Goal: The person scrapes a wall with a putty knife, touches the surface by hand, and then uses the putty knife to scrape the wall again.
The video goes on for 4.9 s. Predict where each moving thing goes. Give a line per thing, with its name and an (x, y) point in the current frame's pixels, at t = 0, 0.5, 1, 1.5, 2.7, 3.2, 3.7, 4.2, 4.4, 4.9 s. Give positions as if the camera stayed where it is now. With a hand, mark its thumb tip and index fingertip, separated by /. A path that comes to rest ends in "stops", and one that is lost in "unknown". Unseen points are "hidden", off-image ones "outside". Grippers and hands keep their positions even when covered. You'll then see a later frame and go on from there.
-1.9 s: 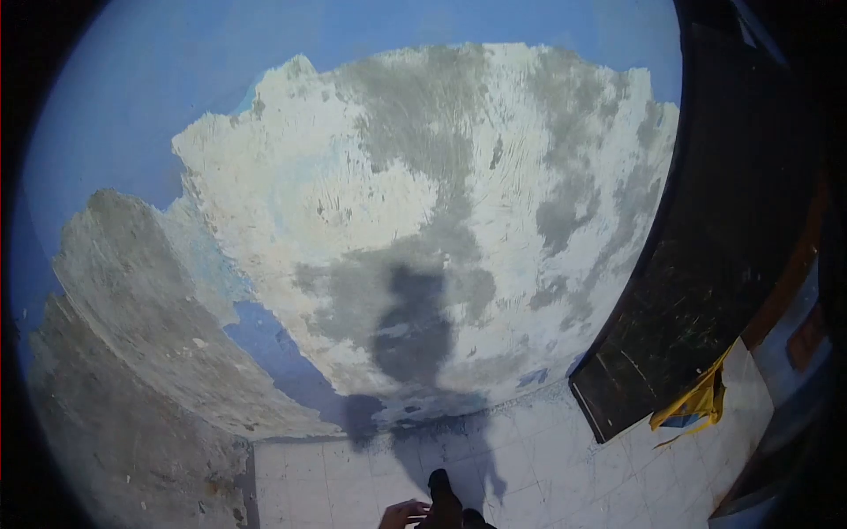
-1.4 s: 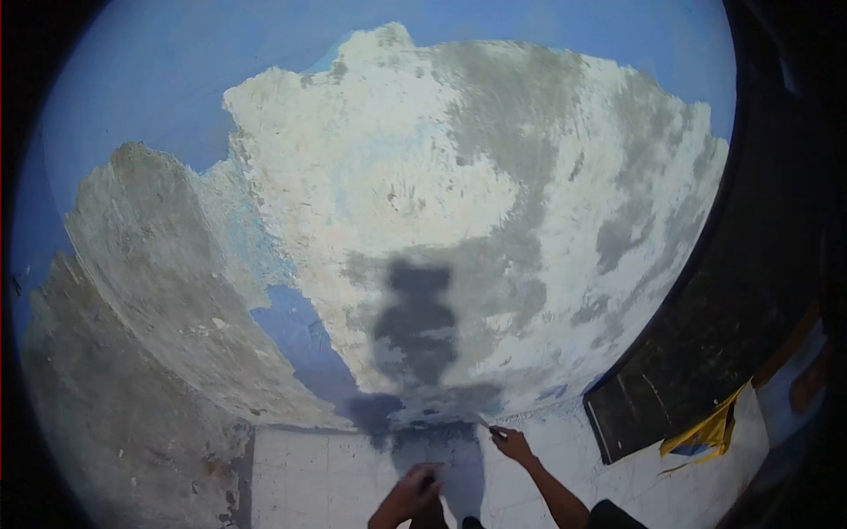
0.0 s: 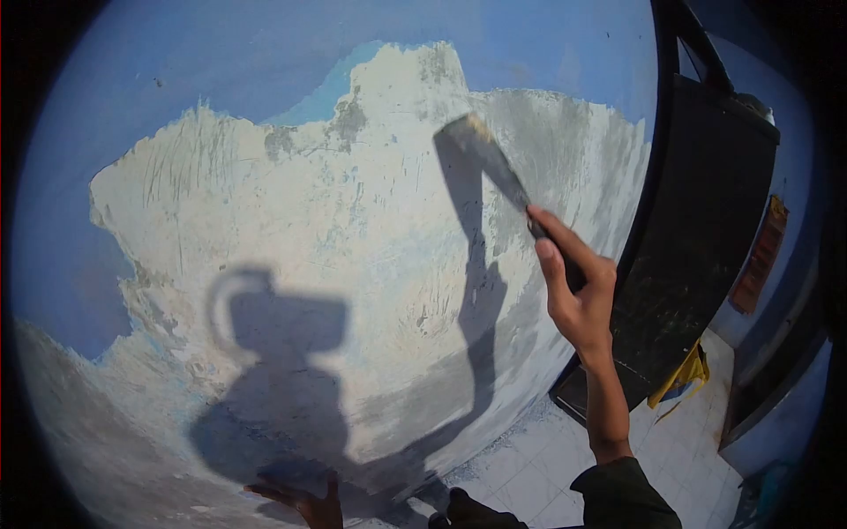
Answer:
metal putty knife with black handle: (511, 189) (518, 169) (524, 190) (513, 182) (527, 205) (525, 152) (518, 192) (522, 153) (514, 153) (519, 179)
left hand: (328, 477)/(275, 469) (332, 468)/(295, 463) (328, 470)/(291, 465) (333, 471)/(293, 463) (327, 471)/(278, 466) (335, 476)/(281, 472) (339, 469)/(278, 473) unknown
right hand: (538, 244)/(534, 210) (546, 228)/(540, 194) (546, 237)/(540, 205) (532, 233)/(528, 199) (547, 243)/(540, 212) (546, 210)/(539, 175) (538, 232)/(533, 198) (546, 208)/(538, 173) (535, 203)/(529, 169) (541, 227)/(536, 193)

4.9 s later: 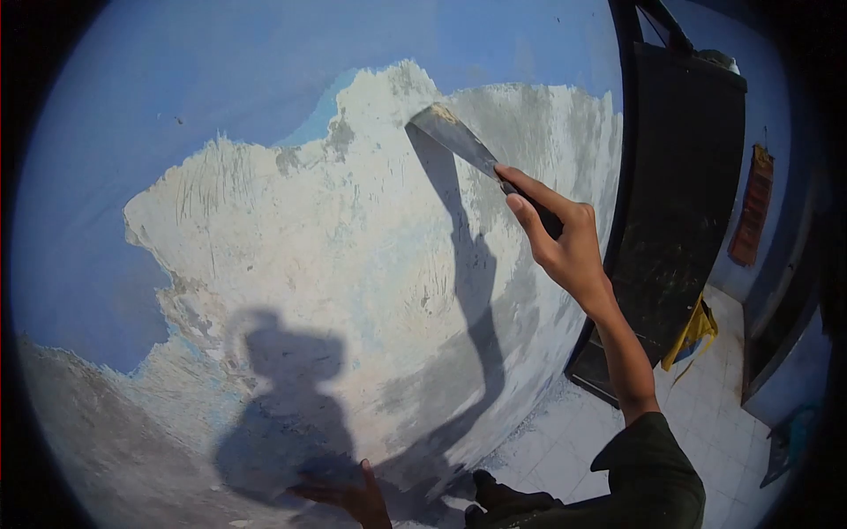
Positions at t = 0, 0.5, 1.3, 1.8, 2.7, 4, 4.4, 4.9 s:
metal putty knife with black handle: (486, 163) (467, 115) (477, 137) (484, 150) (481, 139) (480, 130) (572, 275) (596, 422)
right hand: (510, 199)/(502, 172) (495, 157)/(483, 129) (499, 170)/(491, 145) (505, 187)/(496, 159) (508, 176)/(499, 150) (506, 168)/(494, 140) (586, 304)/(579, 288) (606, 424)/(599, 420)

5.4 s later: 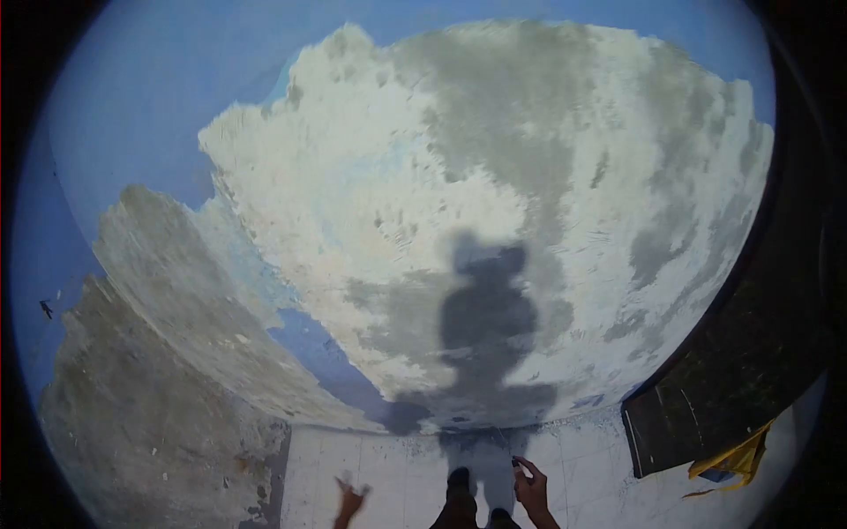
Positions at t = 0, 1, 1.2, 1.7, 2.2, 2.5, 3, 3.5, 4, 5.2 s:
metal putty knife with black handle: (515, 462) (410, 109) (409, 106) (407, 96) (414, 118) (409, 114) (375, 70) (403, 96) (384, 81) (357, 67)
left hand: (371, 490)/(349, 469) (362, 340)/(313, 318) stops
right hand: (514, 470)/(514, 462) (421, 146)/(422, 115) (423, 142)/(422, 112) (420, 130)/(421, 101) (426, 147)/(425, 118) (420, 138)/(423, 110) (389, 101)/(395, 77) (417, 126)/(419, 98) (394, 111)/(404, 86) (367, 96)/(383, 74)

